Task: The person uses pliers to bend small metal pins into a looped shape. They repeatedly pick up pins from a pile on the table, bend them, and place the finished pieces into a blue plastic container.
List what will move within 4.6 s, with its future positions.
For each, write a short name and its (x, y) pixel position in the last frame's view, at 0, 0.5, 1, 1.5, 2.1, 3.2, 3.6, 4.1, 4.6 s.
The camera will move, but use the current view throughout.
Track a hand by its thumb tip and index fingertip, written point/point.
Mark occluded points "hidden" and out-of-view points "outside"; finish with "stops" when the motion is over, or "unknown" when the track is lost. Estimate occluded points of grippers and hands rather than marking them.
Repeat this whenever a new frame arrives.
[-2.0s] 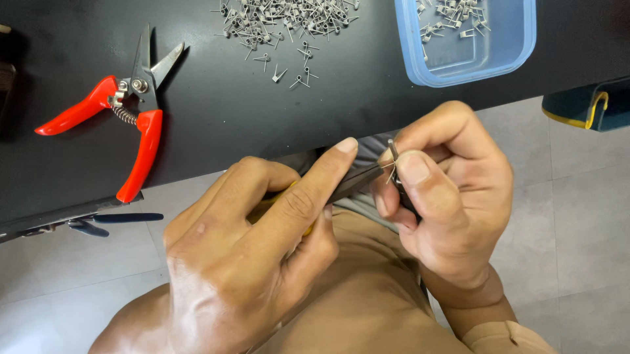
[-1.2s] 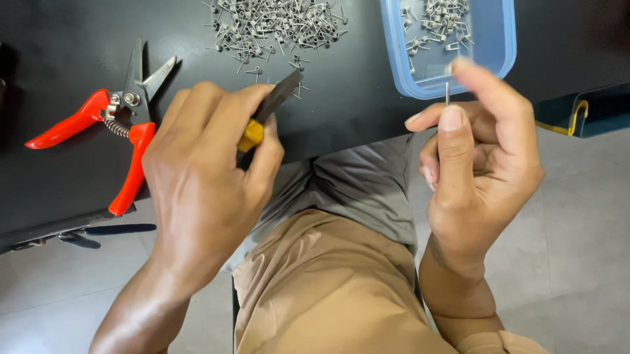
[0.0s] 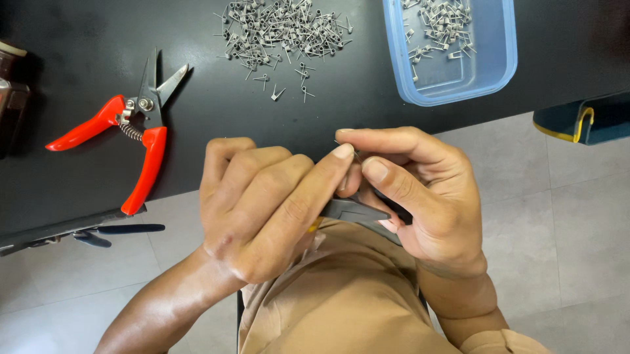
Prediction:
yellow-handled pliers: (333, 209) (327, 175) (332, 198) (325, 203) (340, 195) (331, 199) (266, 106) (281, 159) (318, 178)
black-handled thin metal rod tool: (382, 192) (405, 170) (412, 179) (399, 196) (394, 188) (413, 183) (446, 131) (363, 186) (397, 176)
small coiled metal pin: (354, 153) (376, 144) (388, 155) (387, 173) (386, 166) (403, 171) hidden hidden hidden
small coiled metal pin: (275, 96) (275, 96) (275, 96) (275, 96) (275, 96) (275, 96) (295, 116) (326, 146) (365, 145)
left hand: (320, 202)/(339, 152) (323, 176)/(342, 137) (327, 194)/(347, 156) (327, 200)/(343, 165) (318, 184)/(352, 152) (307, 187)/(339, 155) (274, 105)/(264, 93) (318, 148)/(310, 146) (319, 182)/(336, 137)
right hand: (374, 165)/(347, 137) (385, 146)/(388, 135) (399, 165)/(403, 148) (402, 174)/(394, 174) (406, 175)/(397, 166) (415, 168)/(421, 167) (453, 114)/(466, 64) (356, 165)/(332, 146) (373, 152)/(383, 146)

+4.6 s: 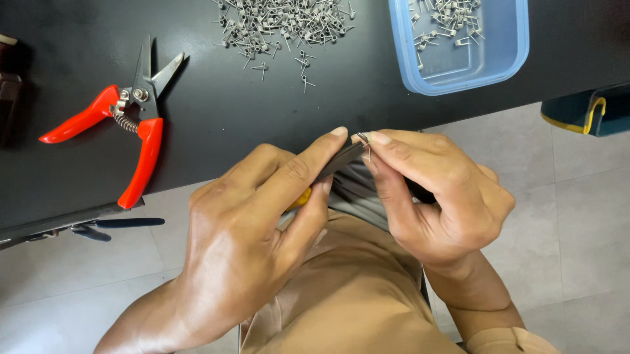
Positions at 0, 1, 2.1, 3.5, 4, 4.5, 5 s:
yellow-handled pliers: (317, 177) (323, 206) (345, 210) (300, 88) (345, 158) (327, 170) (343, 188)
black-handled thin metal rod tool: (399, 175) (410, 195) (422, 190) (404, 144) (387, 160) (414, 159) (418, 170)
small coiled metal pin: (365, 143) (399, 173) (417, 173) hidden hidden hidden hidden
small coiled metal pin: (305, 80) (305, 80) (305, 80) hidden (346, 125) (384, 135) (392, 147)
left hand: (318, 181)/(336, 135) (340, 208)/(353, 168) (314, 193)/(361, 170) (301, 90)/(297, 89) (334, 130)/(335, 131) (330, 167)/(346, 127) (331, 181)/(352, 141)
right hand: (373, 150)/(384, 144) (417, 176)/(405, 171) (426, 158)/(409, 179) (399, 128)/(386, 98) (369, 151)/(352, 116) (390, 134)/(391, 126) (399, 160)/(413, 143)

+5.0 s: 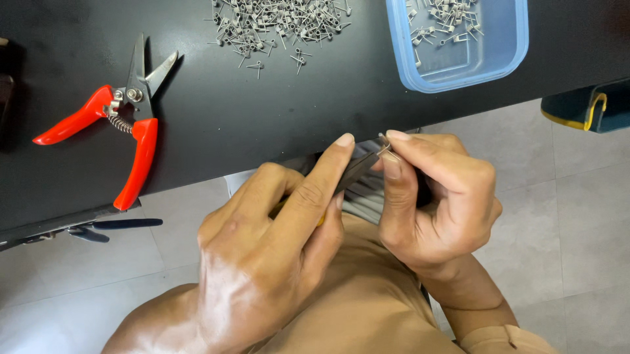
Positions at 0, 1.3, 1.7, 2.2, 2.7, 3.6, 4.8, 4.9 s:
yellow-handled pliers: (335, 189) (345, 195) (334, 208) (335, 197) (249, 76) (309, 167) (330, 195) (330, 191)
black-handled thin metal rod tool: (411, 170) (403, 190) (409, 192) (416, 180) (449, 117) (399, 152) (408, 190) (401, 181)
small coiled metal pin: (385, 147) (397, 167) (405, 173) (405, 166) hidden hidden hidden hidden
small coiled metal pin: (259, 66) (259, 66) (259, 66) (259, 66) (299, 87) (376, 128) (396, 169) (391, 156)
left hand: (323, 182)/(343, 141) (317, 185)/(359, 155) (313, 190)/(347, 165) (308, 184)/(345, 151) (260, 71)/(256, 62) (328, 159)/(321, 114) (331, 193)/(348, 158) (331, 188)/(342, 149)
right hand: (392, 160)/(406, 142) (412, 173)/(412, 169) (412, 159)/(398, 181) (417, 163)/(425, 161) (463, 95)/(493, 33) (387, 136)/(381, 123) (412, 166)/(407, 168) (407, 165)/(400, 156)

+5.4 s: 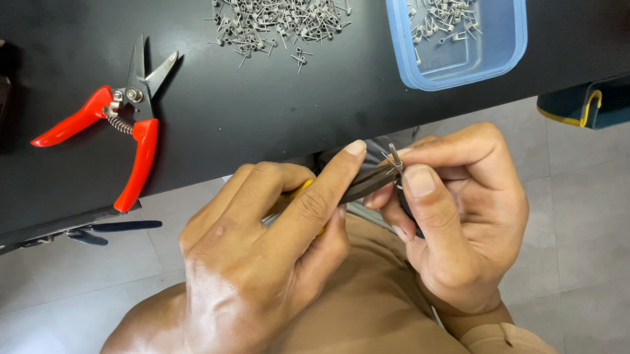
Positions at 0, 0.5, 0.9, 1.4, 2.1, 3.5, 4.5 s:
yellow-handled pliers: (344, 193) (346, 206) (338, 194) (295, 155) (287, 93) (341, 183) (325, 191)
black-handled thin metal rod tool: (403, 185) (414, 193) (409, 179) (421, 164) (384, 145) (418, 167) (418, 171)
small coiled metal pin: (397, 163) (411, 174) (400, 164) (416, 150) hidden hidden hidden
small coiled metal pin: (301, 61) (301, 61) (301, 61) (301, 61) hidden (393, 146) (413, 149)
left hand: (312, 182)/(354, 151) (325, 189)/(360, 166) (305, 180)/(345, 146) (293, 147)/(302, 107) (313, 90)/(308, 97) (326, 175)/(350, 139) (320, 190)/(336, 149)
right hand: (418, 174)/(415, 165) (421, 166)/(410, 180) (413, 155)/(415, 156) (432, 144)/(429, 152) (375, 127)/(358, 114) (399, 153)/(411, 138) (436, 165)/(419, 151)

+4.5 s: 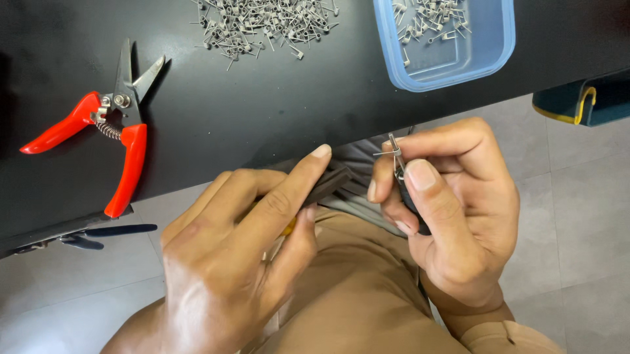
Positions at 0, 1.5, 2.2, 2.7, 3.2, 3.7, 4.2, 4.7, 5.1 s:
yellow-handled pliers: (308, 197) (324, 201) (279, 66) (312, 52) (348, 186) (322, 171) (333, 188) (325, 203) (319, 208)
black-handled thin metal rod tool: (402, 175) (398, 182) (438, 134) (384, 140) (391, 175) (408, 157) (411, 168) (409, 198) (404, 178)
small coiled metal pin: (396, 153) (380, 169) hidden hidden hidden hidden hidden hidden hidden
small coiled metal pin: (299, 54) (299, 54) hidden hidden (358, 132) (377, 133) (385, 145) (396, 178) (400, 155)
left hand: (304, 195)/(318, 154) (295, 193)/(332, 155) (292, 68)/(279, 52) (307, 59)/(298, 62) (359, 157)/(351, 132) (322, 176)/(339, 128) (328, 187)/(339, 141) (324, 198)/(348, 164) (305, 198)/(332, 160)
right hand: (419, 169)/(403, 154) (392, 172)/(405, 164) (445, 115)/(443, 67) (379, 125)/(361, 103) (380, 148)/(353, 117) (382, 138)/(384, 126) (394, 156)/(401, 139) (408, 174)/(401, 178) (422, 170)/(411, 156)

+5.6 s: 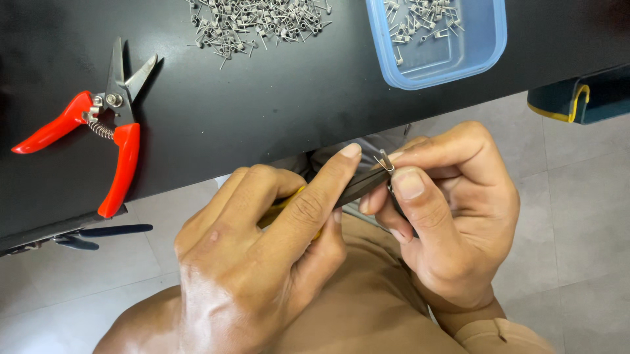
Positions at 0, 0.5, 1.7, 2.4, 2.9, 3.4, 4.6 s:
yellow-handled pliers: (338, 197) (331, 206) (188, 57) (228, 117) (227, 183) (284, 183) (294, 216)
black-handled thin metal rod tool: (395, 189) (404, 190) (407, 135) (329, 174) (340, 195) (371, 175) (374, 200)
small coiled metal pin: hidden hidden hidden hidden (292, 176) (331, 154) (363, 181)
small clump of coiled metal pins: hidden hidden (214, 45) (271, 95) stops
left hand: (312, 186)/(346, 153) (304, 193)/(345, 160) (186, 100)/(195, 54) (231, 117)/(227, 113) (278, 180)/(278, 180) (278, 189)/(292, 144) (301, 213)/(310, 175)
right hand: (407, 173)/(405, 167) (408, 158)/(395, 174) (408, 117)/(400, 73) (316, 161)/(296, 107) (317, 180)/(293, 159) (343, 161)/(339, 147) (381, 184)/(378, 177)

